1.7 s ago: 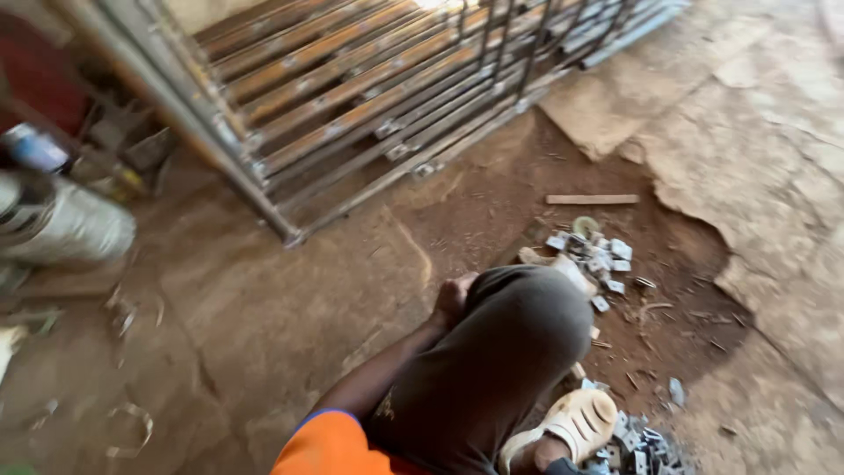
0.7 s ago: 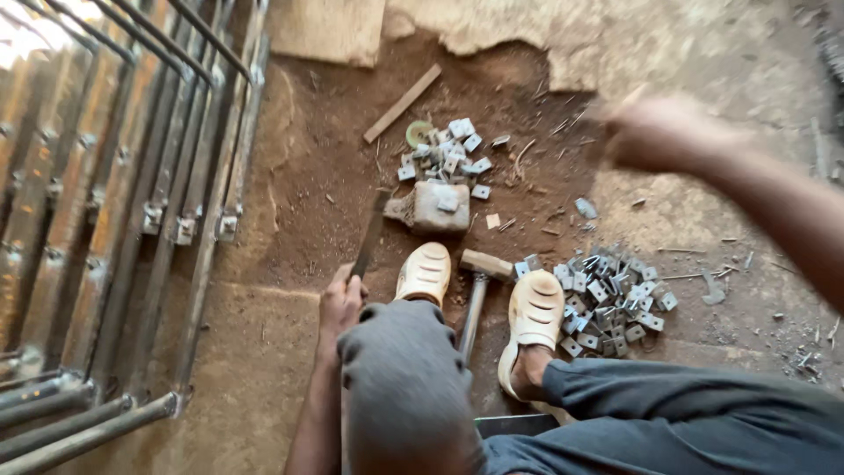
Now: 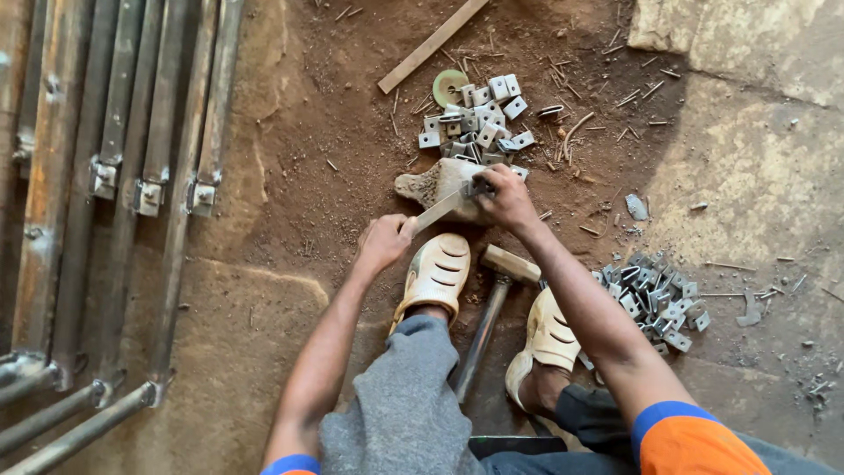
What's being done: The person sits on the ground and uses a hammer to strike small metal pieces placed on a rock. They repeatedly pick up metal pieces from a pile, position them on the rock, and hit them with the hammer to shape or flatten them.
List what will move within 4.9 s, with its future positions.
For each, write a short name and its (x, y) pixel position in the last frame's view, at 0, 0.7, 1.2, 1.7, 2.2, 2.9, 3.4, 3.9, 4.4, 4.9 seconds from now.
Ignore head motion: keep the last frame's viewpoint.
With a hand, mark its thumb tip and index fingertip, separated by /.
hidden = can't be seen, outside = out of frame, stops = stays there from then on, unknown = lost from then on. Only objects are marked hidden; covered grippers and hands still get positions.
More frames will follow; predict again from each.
sledge hammer with metal handle: (494, 301) (494, 301) (511, 293) (733, 177) (571, 133) (569, 126) (532, 160) (507, 224) (482, 293) (482, 293)
flat metal bar: (439, 210) (439, 210) (444, 212) (439, 207) (447, 211) (442, 213) (444, 218) (446, 214) (452, 178) (443, 224)
small folded metal bracket: (475, 187) (463, 193) (465, 194) (462, 188) (467, 191) (462, 192) (464, 197) (468, 194) (476, 146) hidden
left hand: (415, 220)/(408, 230) (420, 215)/(401, 238) (426, 217)/(407, 234) (423, 214)/(406, 231) (431, 217)/(411, 231) (427, 220)/(410, 236) (429, 223)/(411, 239) (434, 221)/(418, 238) (430, 214)/(423, 212) (424, 253)/(414, 256)
right hand: (479, 195)/(476, 182) (488, 257)/(507, 252) (494, 280)/(497, 281) (541, 187)/(563, 165) (545, 176)/(567, 150) (532, 181)/(554, 160) (517, 194)/(532, 175) (491, 242)/(507, 226) (484, 292)/(499, 294) (542, 278)/(554, 268)

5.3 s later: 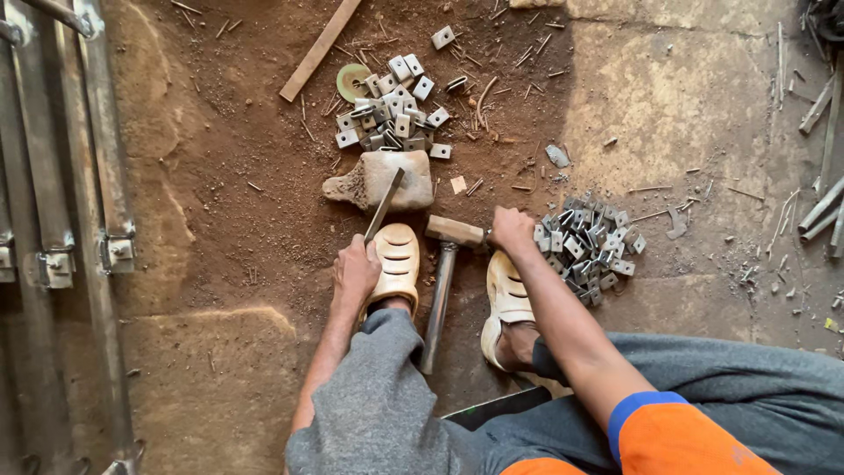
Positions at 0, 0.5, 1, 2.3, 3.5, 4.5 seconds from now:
sledge hammer with metal handle: (444, 269) (444, 269) (444, 269) (444, 269) (658, 141) (438, 173)
flat metal bar: (384, 205) (375, 214) (361, 218) (382, 197) stops
small folded metal bracket: (491, 236) (467, 180) (408, 179) (402, 172) stops
left hand: (373, 242)/(365, 247) (359, 251)/(357, 257) (347, 254)/(346, 265) (362, 212)/(354, 236) (368, 214)/(359, 234) (370, 211)/(359, 229)
right hand: (493, 230)/(500, 217) (476, 172)/(473, 168) (410, 172)/(416, 177) (412, 174)/(403, 160) (462, 180)/(477, 153) (446, 194)/(450, 166)

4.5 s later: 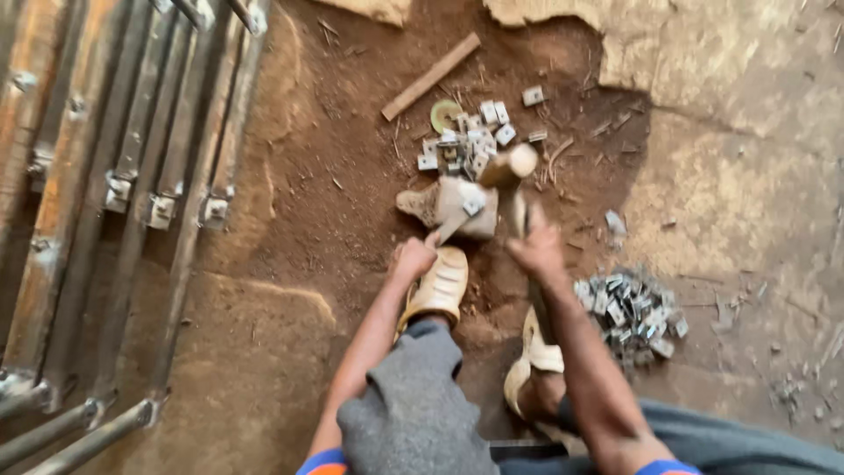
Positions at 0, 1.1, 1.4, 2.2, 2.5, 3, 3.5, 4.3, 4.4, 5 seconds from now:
sledge hammer with metal handle: (516, 211) (527, 207) (538, 190) (511, 296) (493, 292) stops
flat metal bar: (451, 226) (453, 223) (452, 224) (457, 222) (460, 196) (444, 200) (444, 207) (448, 221) (444, 231) (450, 230)
small folded metal bracket: (473, 206) (476, 202) (473, 203) (480, 199) (481, 167) hidden hidden hidden hidden hidden
small folded metal bracket: hidden hidden hidden hidden hidden hidden (594, 280) (523, 217) (512, 216) (477, 211)
left hand: (437, 231)/(419, 244) (437, 230)/(421, 246) (435, 232)/(420, 248) (441, 235)/(431, 247) (440, 228)/(432, 231) (429, 234)/(417, 237) (429, 238)/(417, 244) (421, 247)/(411, 254) (418, 252)/(409, 260) (424, 244)/(410, 268)
right hand: (515, 232)/(525, 208) (513, 222)/(529, 208) (521, 222)/(543, 194) (493, 303)/(511, 303) (518, 245)/(531, 249) (714, 212)/(713, 197) (581, 285)/(601, 276) (523, 235)/(525, 216) (514, 227)/(513, 209) (481, 217)/(476, 209)

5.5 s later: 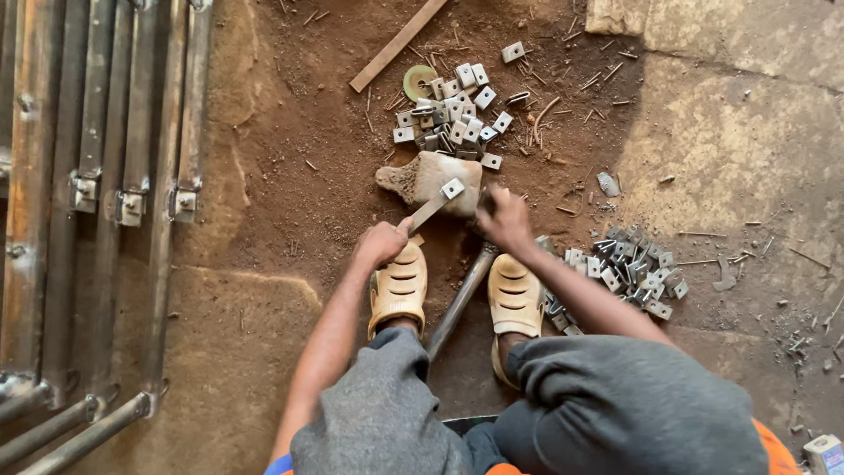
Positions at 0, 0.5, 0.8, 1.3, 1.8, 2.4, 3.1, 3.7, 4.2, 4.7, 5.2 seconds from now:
sledge hammer with metal handle: (480, 268) (479, 269) (528, 243) (663, 152) (589, 96) (528, 139) (575, 127) (529, 149) (510, 243) (493, 293) (490, 288)
flat metal bar: (430, 208) (433, 205) (433, 201) (435, 199) (437, 193) (436, 193) (438, 200) (431, 202) (438, 194) (442, 179) (428, 198)
small folded metal bracket: (452, 189) (455, 183) (455, 180) (457, 178) (459, 171) (458, 172) (461, 178) (453, 180) (460, 174) (466, 148) hidden
left hand: (409, 219)/(395, 240) (412, 213)/(398, 237) (414, 211)/(403, 232) (418, 210)/(408, 229) (419, 205)/(413, 227) (419, 203)/(411, 224) (421, 209)/(413, 228) (414, 212)/(410, 233) (419, 206)/(408, 221) (422, 214)/(414, 212) (411, 233)/(399, 233)
right hand: (479, 215)/(481, 203) (472, 259)/(480, 269) (512, 242)/(512, 236) (557, 145)/(578, 124) (559, 159)/(584, 132) (521, 181)/(538, 139) (534, 173)/(564, 140) (511, 199)/(528, 167) (511, 273)/(509, 232) (505, 286)/(511, 278) (611, 243)/(631, 226)

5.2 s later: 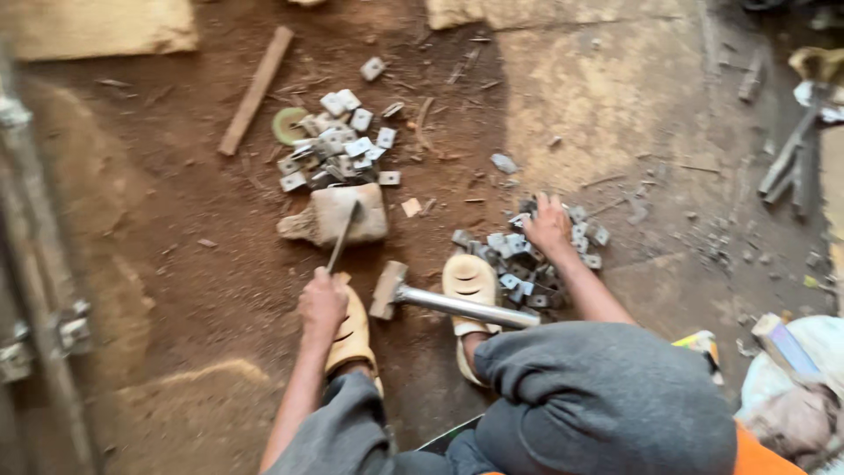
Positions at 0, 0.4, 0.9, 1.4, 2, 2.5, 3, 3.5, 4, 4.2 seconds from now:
sledge hammer with metal handle: (429, 301) (429, 301) (429, 301) (429, 301) (429, 301) (426, 302) (499, 148) (407, 182) (395, 213) (403, 168)
flat metal bar: (343, 237) (343, 237) (336, 256) (342, 249) (350, 247) (345, 247) (348, 246) (350, 243) (355, 242) (357, 241)
small folded metal bracket: hidden (530, 202) (402, 205) (365, 215) (366, 221) (358, 218) (360, 218) (364, 214) stops
left hand: (338, 276)/(327, 280) (338, 276)/(328, 282) (317, 296)/(322, 290) (317, 278)/(320, 293) (332, 261)/(328, 280) (331, 263)/(331, 279) (335, 263)/(338, 280) (341, 259)/(344, 276) stops
right hand: (524, 218)/(536, 197) (524, 208)/(534, 205) (400, 217)/(392, 203) (370, 227)/(359, 209) (417, 257)/(421, 253) (435, 320)/(431, 310) (472, 204)/(462, 194) (421, 222)/(418, 186) (428, 231)/(414, 200) (425, 207)/(418, 166)

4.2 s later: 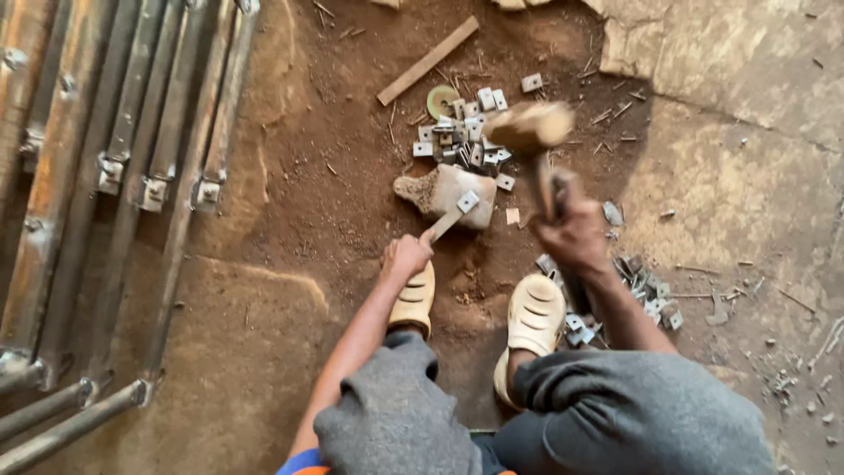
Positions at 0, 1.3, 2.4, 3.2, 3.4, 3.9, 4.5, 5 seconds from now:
sledge hammer with metal handle: (541, 172) (510, 267) (491, 301) stops
flat metal bar: (444, 222) (445, 217) (437, 211) (429, 217) (421, 222) (428, 224) (433, 219) (437, 217)
small folded metal bracket: hidden hidden hidden (579, 246) (516, 217) (464, 198) stops
left hand: (431, 229)/(415, 244) (430, 227)/(425, 245) (420, 244)/(409, 245) (409, 246)/(402, 248) (393, 250)/(393, 255) (398, 242)/(394, 257) (416, 228)/(401, 248) (420, 223)/(405, 237)
right hand: (538, 215)/(550, 176) (515, 303)/(516, 271) (602, 278)/(612, 258) (570, 253)/(580, 240) (515, 225)/(513, 212) (471, 204)/(465, 188) (464, 203)/(453, 190) (497, 317)/(500, 307)

